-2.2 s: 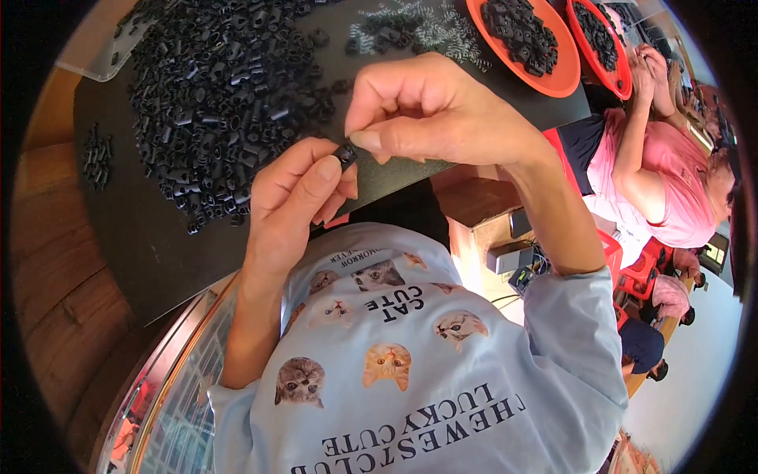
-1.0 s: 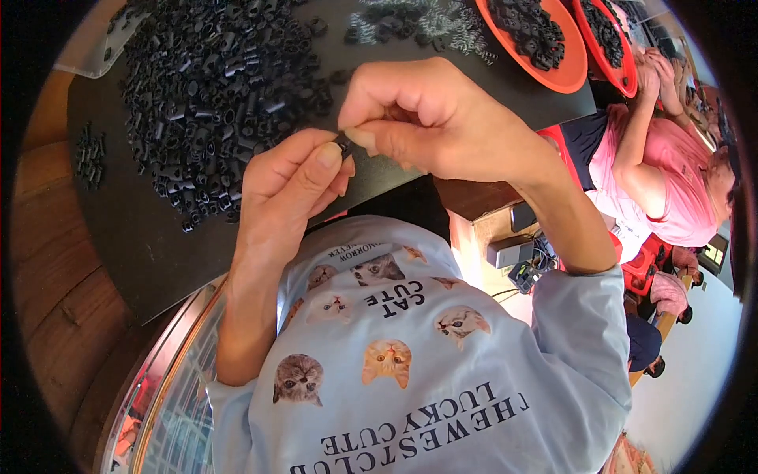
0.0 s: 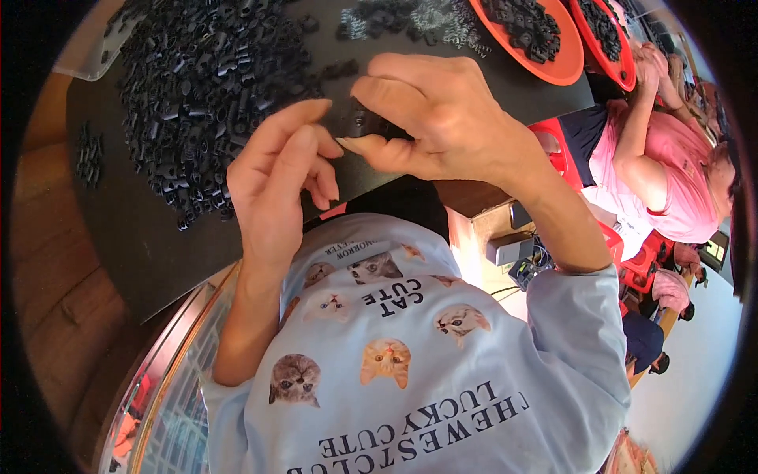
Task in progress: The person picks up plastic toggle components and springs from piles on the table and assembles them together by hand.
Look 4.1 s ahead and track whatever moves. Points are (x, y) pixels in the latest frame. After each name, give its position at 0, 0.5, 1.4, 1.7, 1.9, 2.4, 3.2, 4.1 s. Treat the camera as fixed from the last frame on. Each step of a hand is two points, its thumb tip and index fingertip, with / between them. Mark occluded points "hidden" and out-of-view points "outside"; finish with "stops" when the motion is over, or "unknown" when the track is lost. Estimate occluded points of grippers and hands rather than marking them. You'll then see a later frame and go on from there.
black plastic toggle body: hidden hidden hidden hidden (371, 54) (340, 99) (337, 129) (325, 132)
left hand: (301, 128)/(327, 109) (324, 141)/(345, 134) (349, 152)/(354, 147) (343, 151)/(351, 147) (333, 137)/(348, 138) (314, 103)/(351, 119) (325, 133)/(344, 143) (315, 139)/(336, 149)
right hand: (363, 135)/(386, 108) (526, 23)/(543, 5) (387, 42)/(372, 25) (387, 40)/(384, 31) (385, 68)/(382, 49) (367, 112)/(350, 86) (374, 43)/(350, 33) (392, 47)/(382, 39)

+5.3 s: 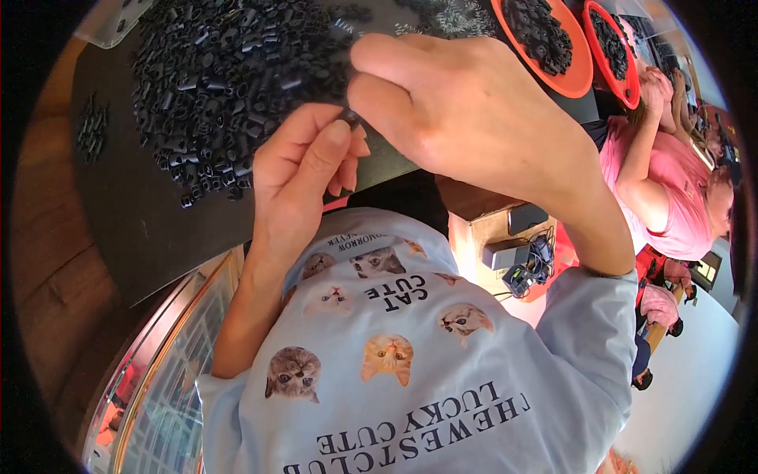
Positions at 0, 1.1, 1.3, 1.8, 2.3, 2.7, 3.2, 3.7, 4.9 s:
black plastic toggle body: (349, 117) (334, 113) (336, 113) (343, 123) (347, 123) (356, 123) (350, 122) (353, 117) (366, 120)
black plastic toggle plunger: (402, 117) (402, 117) (402, 117) (403, 107) (378, 107) (355, 108) hidden hidden hidden
left hand: (335, 124)/(359, 131) (317, 120)/(347, 122) (320, 121)/(350, 123) (326, 126)/(352, 136) (331, 129)/(354, 137) (343, 128)/(363, 135) (339, 124)/(357, 134) (344, 122)/(359, 126) (342, 122)/(371, 119)
right hand: (400, 120)/(405, 103) (406, 108)/(382, 83) (425, 123)/(422, 100) (402, 118)/(417, 104) (381, 101)/(370, 97) (376, 113)/(376, 118) (370, 110)/(379, 119) (371, 109)/(381, 111) (375, 139)/(404, 113)

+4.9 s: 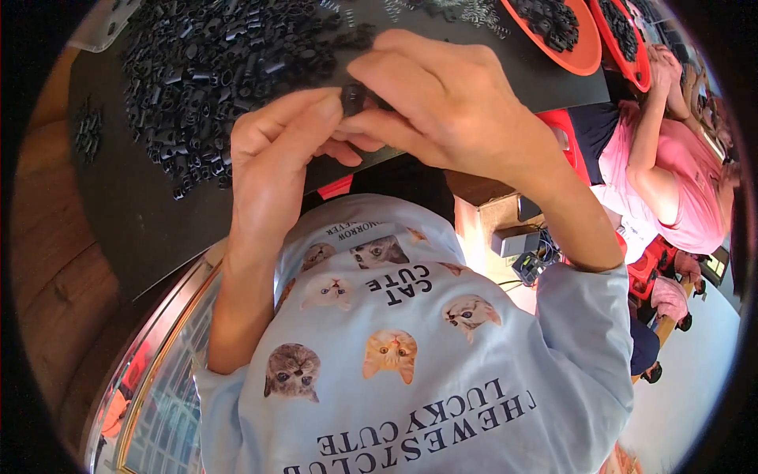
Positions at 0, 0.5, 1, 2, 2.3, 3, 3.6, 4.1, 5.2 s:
black plastic toggle body: (352, 98) (362, 103) (379, 100) hidden hidden hidden hidden hidden hidden
black plastic toggle body: hidden hidden hidden hidden hidden (350, 14) (332, 105) (331, 95) (331, 98)
left hand: (326, 101)/(359, 97) (337, 97)/(365, 103) (321, 97)/(348, 117) (357, 114)/(361, 136) (354, 115)/(363, 135) (342, 103)/(358, 113) (318, 101)/(341, 96) (334, 106)/(341, 82) (326, 109)/(335, 83)
right hand: (363, 118)/(392, 89) (369, 128)/(389, 98) (384, 120)/(399, 89) outside outside (360, 24)/(370, 1) (387, 19)/(380, 2) (368, 6)/(377, 3) (363, 88)/(339, 72)

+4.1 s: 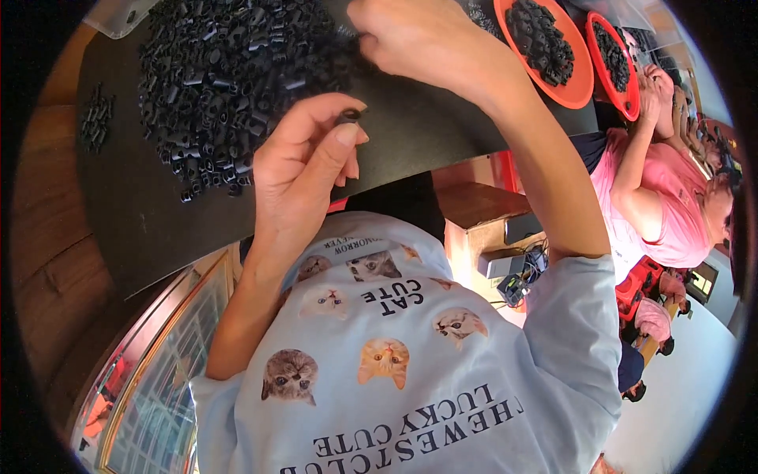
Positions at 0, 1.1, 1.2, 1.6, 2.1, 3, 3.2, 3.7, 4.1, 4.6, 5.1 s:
black plastic toggle body: (348, 116) (347, 118) (340, 118) (348, 124) (360, 135) (363, 124) (363, 124) (352, 125) (348, 121) (358, 126) (358, 124)
left hand: (351, 127)/(358, 104) (342, 129)/(352, 105) (345, 128)/(353, 105) (339, 126)/(350, 115) (340, 129)/(353, 141) (352, 128)/(368, 136) (354, 128)/(369, 135) (335, 124)/(354, 150) (332, 119)/(354, 141) (339, 126)/(358, 149) (346, 126)/(362, 144)
right hand: (388, 34)/(395, 32) (380, 113)/(361, 96) (387, 128)/(353, 110) (383, 138)/(341, 112) (370, 156)/(371, 128) (435, 40)/(429, 31) (416, 58)/(412, 49) (405, 55)/(413, 48) (390, 95)/(385, 83) (380, 121)/(367, 119) (379, 120)/(374, 122)

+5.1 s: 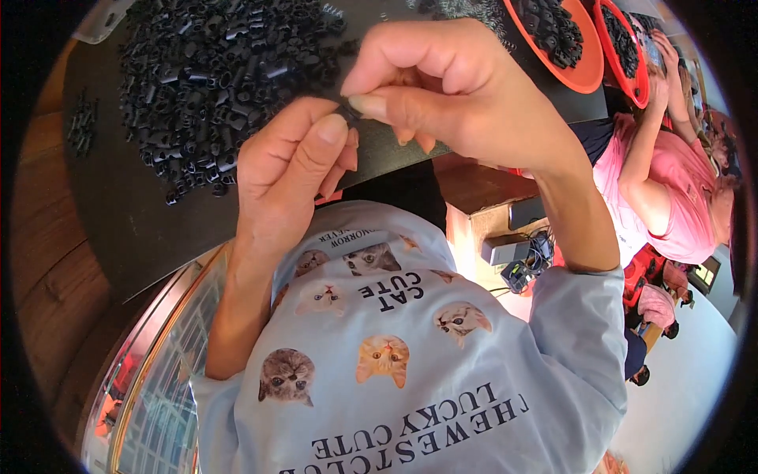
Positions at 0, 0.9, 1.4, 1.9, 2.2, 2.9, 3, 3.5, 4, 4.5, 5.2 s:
black plastic toggle body: (347, 113) (346, 115) (346, 106) (359, 109) (358, 104) (359, 106) (362, 110) (362, 118) (353, 121) (352, 126) (359, 127)
left hand: (333, 115)/(353, 134) (335, 117)/(356, 127) (333, 108)/(356, 117) (358, 116)/(370, 137) (353, 111)/(369, 134) (349, 116)/(365, 135) (359, 115)/(369, 135) (350, 125)/(366, 127) (338, 128)/(359, 124) (334, 133)/(358, 130) (346, 125)/(366, 135)
right hand: (370, 107)/(364, 110) (372, 109)/(377, 108) (365, 107)/(371, 100) (385, 105)/(391, 103) (381, 110)/(391, 103) (380, 130)/(382, 105) (382, 113)/(390, 101) (385, 89)/(376, 93) (378, 106)/(377, 112) (378, 104)/(377, 111) (384, 120)/(390, 120)

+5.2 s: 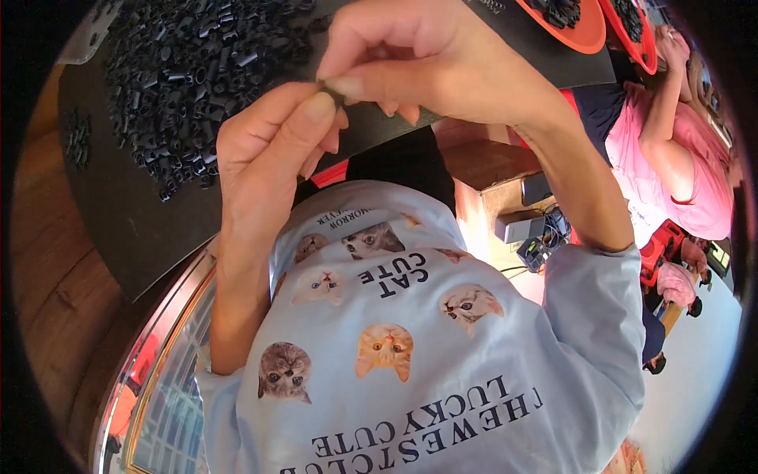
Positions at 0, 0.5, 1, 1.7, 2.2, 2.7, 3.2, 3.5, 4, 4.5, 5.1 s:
black plastic toggle body: hidden hidden hidden hidden hidden hidden hidden hidden (311, 64) (326, 75) (308, 77)
small metal spring: hidden hidden hidden outside outside outside outside outside outside (354, 11) (336, 40)
left hand: (321, 94)/(346, 104) (307, 86)/(334, 100) (301, 88)/(336, 92) (311, 96)/(338, 99) (326, 100)/(346, 107) (334, 103)/(357, 105) (338, 103)/(358, 105) (342, 106)/(351, 109) (295, 73)/(327, 91) (311, 78)/(333, 103) (282, 80)/(317, 101)
right hand: (353, 81)/(359, 80) (335, 120)/(371, 90) (364, 103)/(403, 79) outside/(573, 10) outside outside outside outside (321, 75)/(307, 60) outside (336, 29)/(330, 28)

